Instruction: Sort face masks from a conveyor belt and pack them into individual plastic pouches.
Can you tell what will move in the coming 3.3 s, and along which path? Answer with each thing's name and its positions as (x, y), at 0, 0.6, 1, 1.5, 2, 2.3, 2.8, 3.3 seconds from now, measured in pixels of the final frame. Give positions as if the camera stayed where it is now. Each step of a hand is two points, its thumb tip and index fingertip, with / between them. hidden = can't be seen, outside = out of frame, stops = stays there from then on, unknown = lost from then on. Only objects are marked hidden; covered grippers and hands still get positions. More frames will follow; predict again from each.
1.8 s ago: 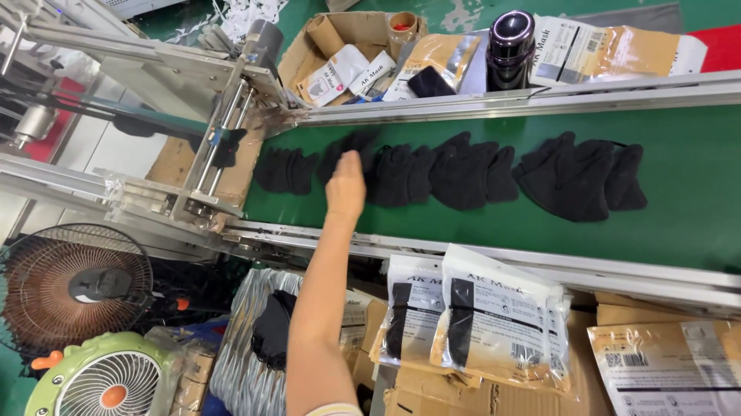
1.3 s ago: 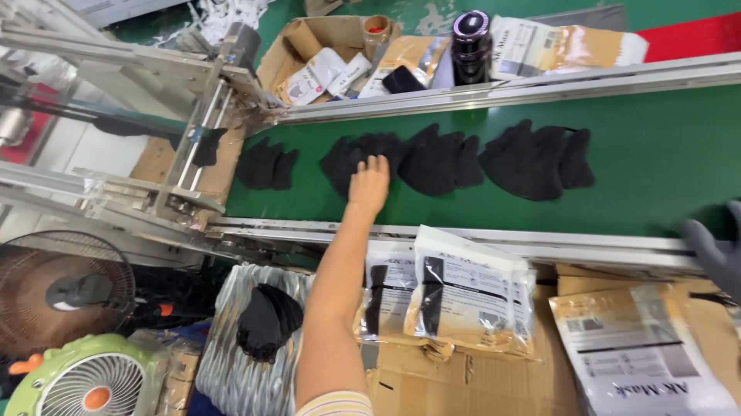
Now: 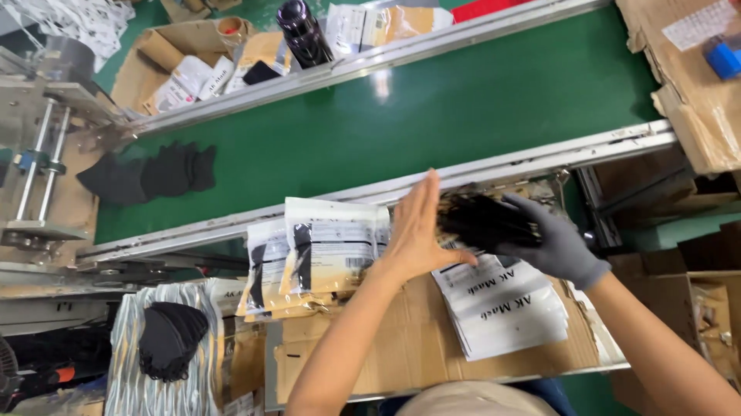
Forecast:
stack of black masks: (486, 222) (473, 230) (483, 233) (508, 225) (526, 281) (539, 279) (552, 321) hidden
AK Mask plastic pouch: (486, 272) (486, 272) (486, 272) (474, 248) (457, 242) (473, 248) (498, 364) (477, 329)
left hand: (475, 257)/(421, 168) (457, 242)/(460, 193) (463, 254)/(471, 196) (487, 281)/(490, 271) (488, 244)/(486, 240) (516, 276)/(516, 250) (527, 328)/(522, 301) (492, 313)/(490, 304)
right hand: (505, 240)/(508, 194) (470, 258)/(471, 209) (482, 257)/(471, 215) (519, 262)/(503, 212) (533, 282)/(523, 271) (524, 295)/(517, 281) (555, 341)/(545, 323) (513, 315)/(507, 284)

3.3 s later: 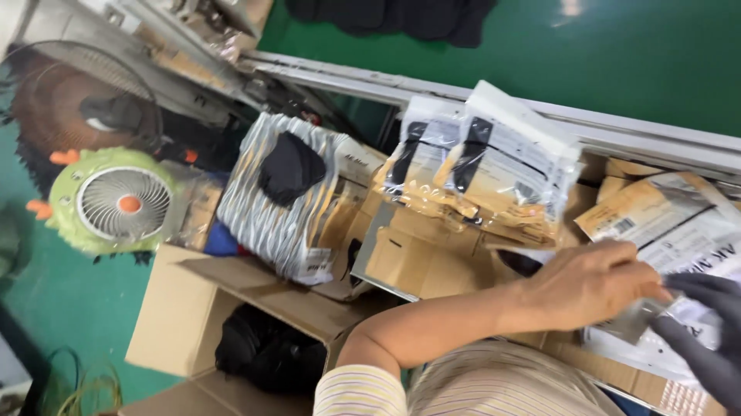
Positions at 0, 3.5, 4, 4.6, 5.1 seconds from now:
AK Mask plastic pouch: (614, 306) (439, 137) stops
single black mask: hidden (276, 156) (243, 121) (429, 2) hidden
stack of black masks: hidden (546, 6) (546, 6) (546, 6) (575, 21)
left hand: (652, 301)/(655, 291) (289, 156)/(286, 155) (259, 137)/(214, 120) (439, 57)/(432, 19) (507, 42)/(511, 10)

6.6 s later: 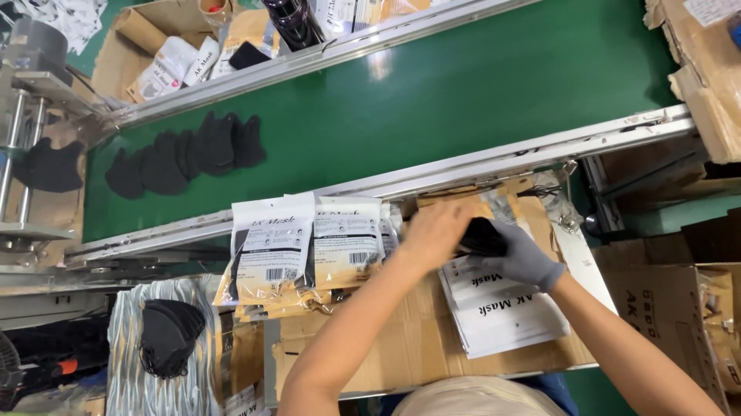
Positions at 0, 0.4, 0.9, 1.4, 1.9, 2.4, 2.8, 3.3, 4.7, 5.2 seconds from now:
pile of filled mask pouches: (310, 254) (310, 254) (310, 254) (310, 254) (310, 254) (310, 254) (310, 254) (320, 258) outside outside
stack of black masks: (480, 237) (516, 215) (548, 240) (547, 283) (522, 324) hidden hidden hidden hidden hidden
AK Mask plastic pouch: (486, 266) (472, 243) (467, 245) (474, 247) (468, 344) (499, 334) (481, 287) (361, 224) hidden hidden
left hand: (465, 257)/(468, 197) (484, 286)/(483, 260) (500, 279)/(502, 271) (519, 271)/(519, 251) (516, 313)/(520, 279) (498, 302)/(509, 299) (437, 244)/(428, 254) (260, 249)/(226, 242) (656, 171)/(638, 105) (694, 215)/(698, 162)
right hand: (478, 265)/(475, 215) (512, 242)/(508, 201) (552, 257)/(542, 220) (527, 280)/(521, 265) (491, 357)/(483, 328) (520, 317)/(519, 293) (526, 288)/(520, 275) (369, 220)/(373, 223) (686, 231)/(671, 176) (721, 274)/outside

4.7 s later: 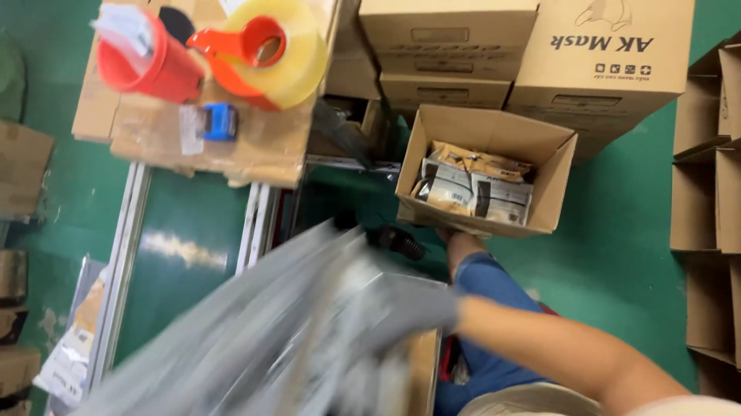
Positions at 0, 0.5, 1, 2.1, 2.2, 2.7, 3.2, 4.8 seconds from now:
pile of filled mask pouches: (278, 335) (469, 181) (499, 168) (470, 189) (470, 189) (470, 189) (470, 189) hidden
white paper slip: hidden hidden hidden (201, 115) (198, 127) (177, 134) (469, 184) hidden
left hand: outside/(252, 354) (437, 195)/(403, 167) (469, 186)/(478, 152) (211, 120)/(201, 125) (213, 133)/(205, 140) (195, 138)/(194, 144) (450, 178)/(445, 179) outside
right hand: (376, 323)/(353, 279) (491, 198)/(527, 178) (502, 213)/(495, 165) (501, 242)/(503, 194) (501, 244)/(501, 196) (496, 253)/(502, 203) (481, 241)/(493, 205) unknown

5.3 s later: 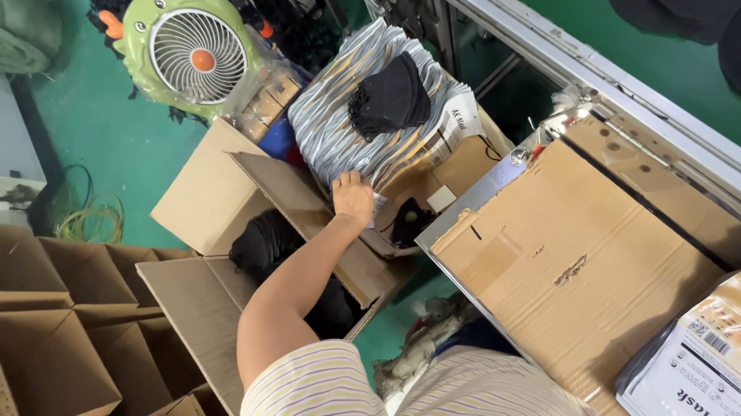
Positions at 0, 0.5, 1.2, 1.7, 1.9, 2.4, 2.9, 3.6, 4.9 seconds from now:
bundle of empty pouches: (394, 162) (382, 149) (674, 383) outside stops
left hand: (365, 199)/(361, 189) (346, 211)/(340, 198) (699, 401)/(722, 384) outside outside outside outside outside outside

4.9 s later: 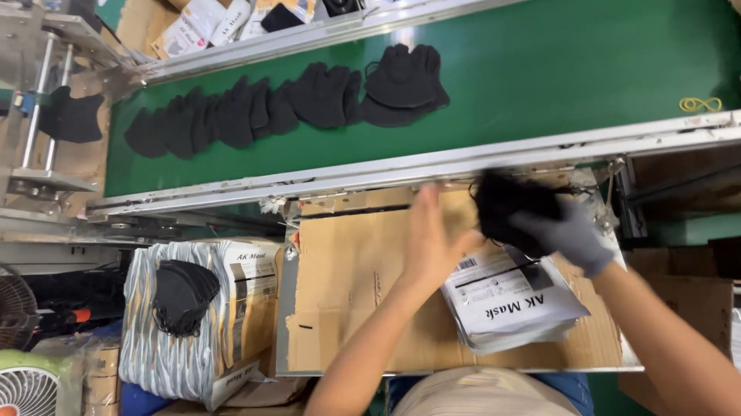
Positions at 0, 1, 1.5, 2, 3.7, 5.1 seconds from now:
stack of black masks: (518, 211) (522, 232) (560, 270) (563, 250) hidden hidden
AK Mask plastic pouch: (507, 287) (505, 246) (486, 231) (513, 257) (322, 260) (322, 260)
stack of black masks: (359, 90) (359, 90) (359, 90) (359, 90) (359, 90) (474, 116)
left hand: (472, 244)/(433, 193) (508, 306)/(511, 288) (513, 248)/(520, 228) (551, 309)/(547, 271) (294, 137)/(275, 107) (476, 157)/(465, 124)
right hand: (518, 227)/(517, 198) (538, 259)/(521, 216) (555, 276)/(545, 261) (548, 280)/(542, 275) unknown

